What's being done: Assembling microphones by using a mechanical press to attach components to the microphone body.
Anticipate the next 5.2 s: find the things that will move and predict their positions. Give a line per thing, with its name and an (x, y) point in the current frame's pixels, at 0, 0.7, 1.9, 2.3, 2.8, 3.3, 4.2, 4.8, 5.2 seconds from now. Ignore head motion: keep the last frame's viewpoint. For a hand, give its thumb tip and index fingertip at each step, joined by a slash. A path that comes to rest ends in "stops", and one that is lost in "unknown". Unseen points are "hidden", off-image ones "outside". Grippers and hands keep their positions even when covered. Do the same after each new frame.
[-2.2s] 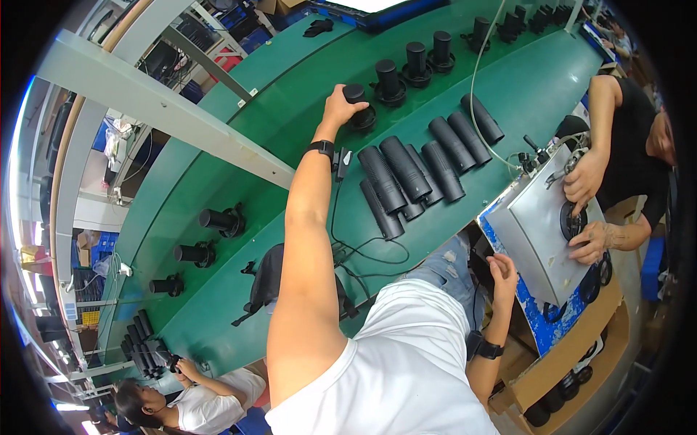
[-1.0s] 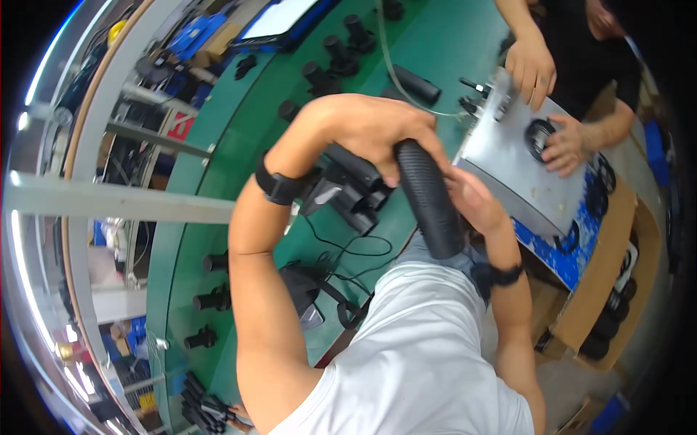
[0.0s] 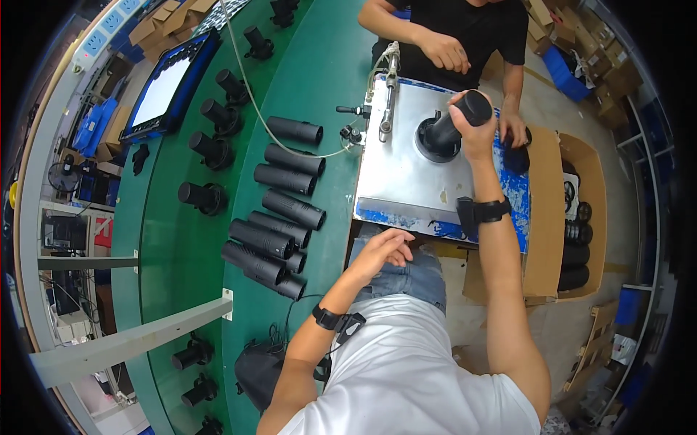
black cylindrical microphone body: (457, 122) (451, 128) (465, 83) (181, 215) (191, 211) (194, 200) stops
black plastic ring mount: (438, 140) (438, 140) (424, 115) (199, 220) (204, 212) (206, 202) stops
black cylindrical microphone body: (253, 263) (253, 263) (253, 263) (253, 263) (253, 263) (246, 265) (474, 202) (463, 193) (469, 194)
black wrist camera with strap: (348, 326) (339, 312) (290, 261) (229, 294) (230, 279) (276, 329) (361, 314) (368, 310) (366, 307)
left hand: (401, 235)/(412, 239) (380, 216)/(390, 214) (334, 136)/(308, 93) (184, 207)/(168, 207) (182, 200)/(164, 206) (235, 247)/(214, 252) (417, 198)/(442, 216) (436, 218)/(432, 189) (436, 228)/(413, 189)
right hand: (453, 109)/(462, 97) (442, 108)/(451, 98) (472, 87)/(456, 33) (390, 230)/(385, 212) (427, 244)/(425, 233) (406, 240)/(403, 227) (529, 202)/(513, 156) (513, 195)/(506, 161) (525, 202)/(516, 163)

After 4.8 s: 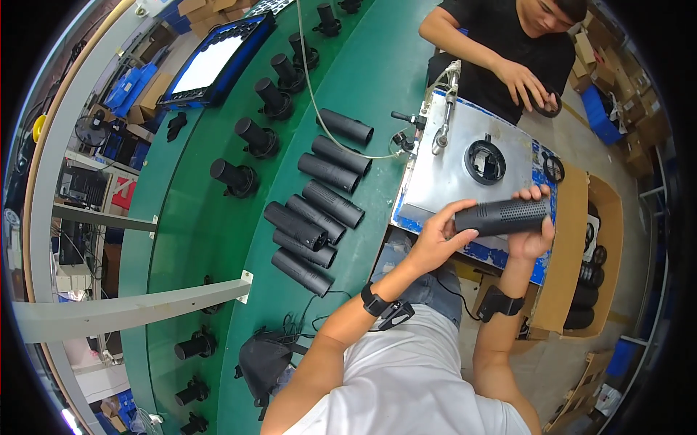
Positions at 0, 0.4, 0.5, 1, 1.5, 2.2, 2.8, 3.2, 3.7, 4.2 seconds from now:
black cylindrical microphone body: (502, 216) (509, 219) (486, 219) (272, 268) (278, 277) (281, 283) stops
black wrist camera with strap: (394, 314) (397, 310) (383, 309) (316, 360) (351, 348) (348, 399) (370, 369) (410, 368) (427, 329) (412, 309)
left hand: (474, 235)/(474, 208) (474, 246)/(461, 205) (456, 251)/(450, 211) (283, 261)/(272, 265) (299, 282)/(273, 287) (262, 402)/(254, 407) (310, 366)/(292, 369) (325, 324)/(310, 323) (373, 251)/(361, 248) (336, 207)/(329, 204)
right hand: (547, 225)/(544, 194) (556, 233)/(553, 197) (529, 225)/(522, 189) (403, 227)/(400, 204) (402, 244)/(391, 226) (433, 260)/(422, 258) (436, 254)/(427, 251) (430, 266)/(421, 263) (434, 303)/(415, 294) (410, 320)/(398, 303)

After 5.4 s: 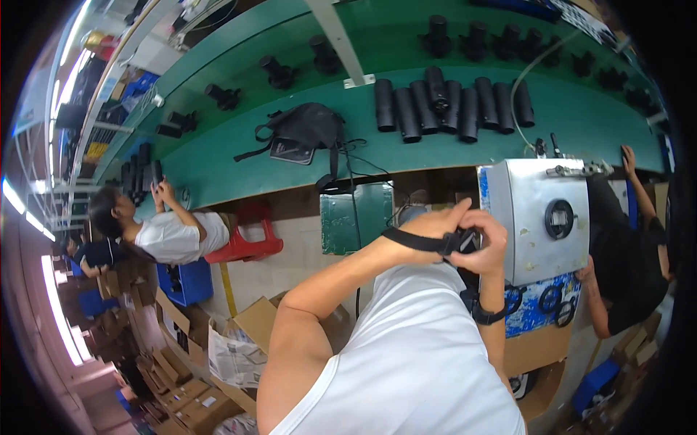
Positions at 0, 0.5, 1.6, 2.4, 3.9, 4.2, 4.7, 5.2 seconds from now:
black wrist camera with strap: (462, 241) (479, 215) (502, 159) (484, 134) (469, 130) (480, 144) (483, 149) (488, 157)
left hand: (453, 246)/(468, 203) (447, 278)/(448, 232) outside (137, 5)/(130, 11) (451, 89)/(460, 83) (478, 119)/(482, 126) (480, 121)/(487, 126) (483, 130)/(487, 135)
right hand: (451, 247)/(466, 224) (470, 230)/(489, 217) (516, 163)/(505, 139) (490, 117)/(480, 114) (469, 124)/(463, 122) (477, 130)/(474, 132) (479, 135)/(480, 139) (478, 150)/(488, 149)

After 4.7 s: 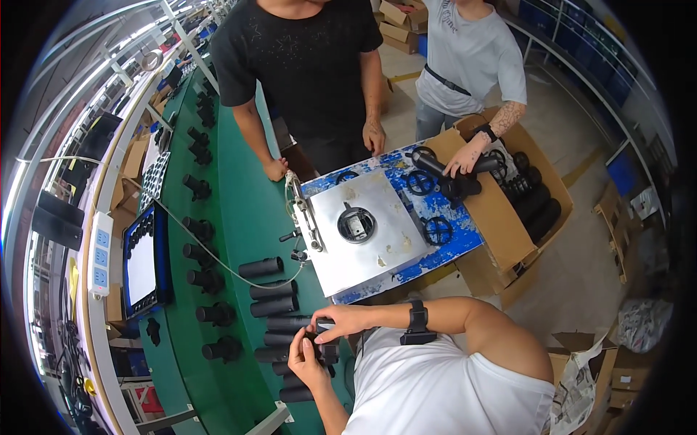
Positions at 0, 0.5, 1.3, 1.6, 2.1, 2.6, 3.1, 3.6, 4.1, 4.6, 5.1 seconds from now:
black wrist camera with strap: (326, 332) (330, 325) (325, 321) (320, 317) (331, 304) (324, 307) (328, 305) (317, 304) stops
small black lens cap: hidden hidden hidden hidden hidden hidden (303, 332) (311, 331) (302, 333) (285, 336) hidden
left hand: (303, 340)/(304, 329) (309, 335)/(311, 327) (295, 328)/(308, 320) (289, 324)/(294, 310) (305, 321)/(290, 290) (290, 328)/(296, 296) (274, 315)/(300, 300) (285, 303)/(310, 309) (283, 307)/(298, 311) (304, 325)/(290, 306) (290, 318)/(295, 302)
right hand: (317, 342)/(317, 333) (329, 337)/(324, 324) (324, 327)/(315, 313) (313, 316)/(307, 306) (338, 320)/(317, 296) (332, 316)/(312, 297) (334, 313)/(314, 294) (331, 306)/(304, 305) (332, 308)/(306, 301) (330, 310)/(306, 295) (331, 317)/(306, 301)

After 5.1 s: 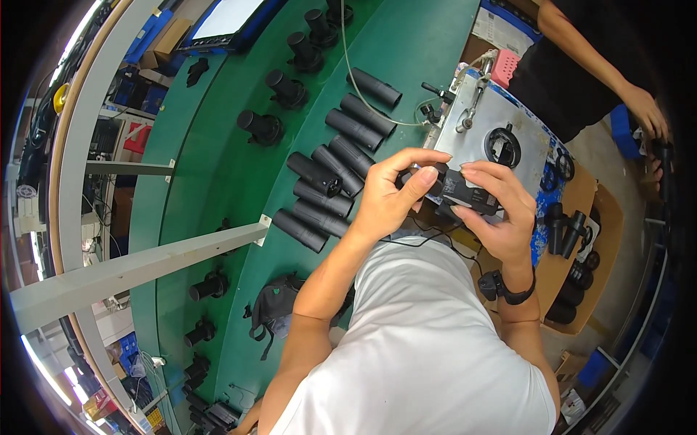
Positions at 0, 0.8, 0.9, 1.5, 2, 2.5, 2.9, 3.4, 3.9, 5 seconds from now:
black wrist camera with strap: (470, 192) (463, 200) (463, 203) (453, 204) (454, 195) (456, 201) (462, 192) (466, 179) (467, 175) (459, 188)
small black lens cap: (437, 174) (439, 192) (439, 193) (425, 187) hidden hidden hidden (456, 160) (453, 159) (466, 181)
small black lens cap: hidden hidden hidden hidden hidden hidden hidden (393, 179) (411, 181) (414, 153)
left hand: (435, 170)/(443, 158) (436, 159)/(439, 191) (436, 161)/(435, 192) (394, 144)/(416, 169) (432, 176)/(430, 157) (436, 168)/(449, 155) (440, 164)/(464, 149) (387, 136)/(416, 147) (451, 187)/(452, 137) (400, 142)/(424, 124)
right hand: (461, 209)/(470, 174) (459, 213)/(467, 181) (460, 216)/(468, 183) (445, 215)/(457, 179) (443, 208)/(452, 170) (448, 212)/(454, 176) (455, 199)/(468, 172) (470, 181)/(474, 155) (482, 154)/(446, 166) (451, 210)/(457, 161)

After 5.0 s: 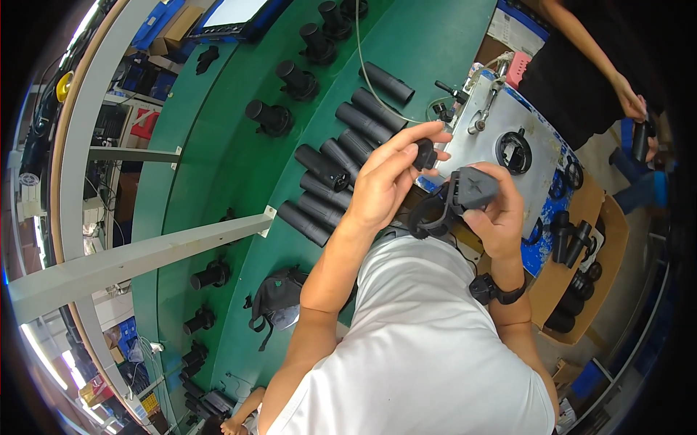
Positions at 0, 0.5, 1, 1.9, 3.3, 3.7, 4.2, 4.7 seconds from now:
black wrist camera with strap: (468, 192) (506, 206) (485, 95) (437, 74) (437, 78) (432, 75) (434, 68) (436, 62)
small black lens cap: (476, 186) (520, 209) (497, 89) hidden hidden hidden hidden hidden
small black lens cap: (425, 154) (418, 177) (439, 209) (454, 225) (451, 214) (452, 203) (455, 189) (444, 193)
left hand: (412, 142)/(437, 125) (425, 179)/(426, 142) (437, 224)/(439, 188) (437, 235)/(452, 236) (460, 219)/(456, 201) (461, 204)/(456, 186) (458, 208)/(460, 170) (458, 213)/(458, 176)
right hand: (460, 214)/(468, 165) (481, 225)/(488, 162) (482, 98)/(474, 84) (444, 67)/(440, 73) (438, 51)/(439, 58) (433, 49)/(434, 58) (432, 45)/(434, 56) (433, 42)/(435, 52)

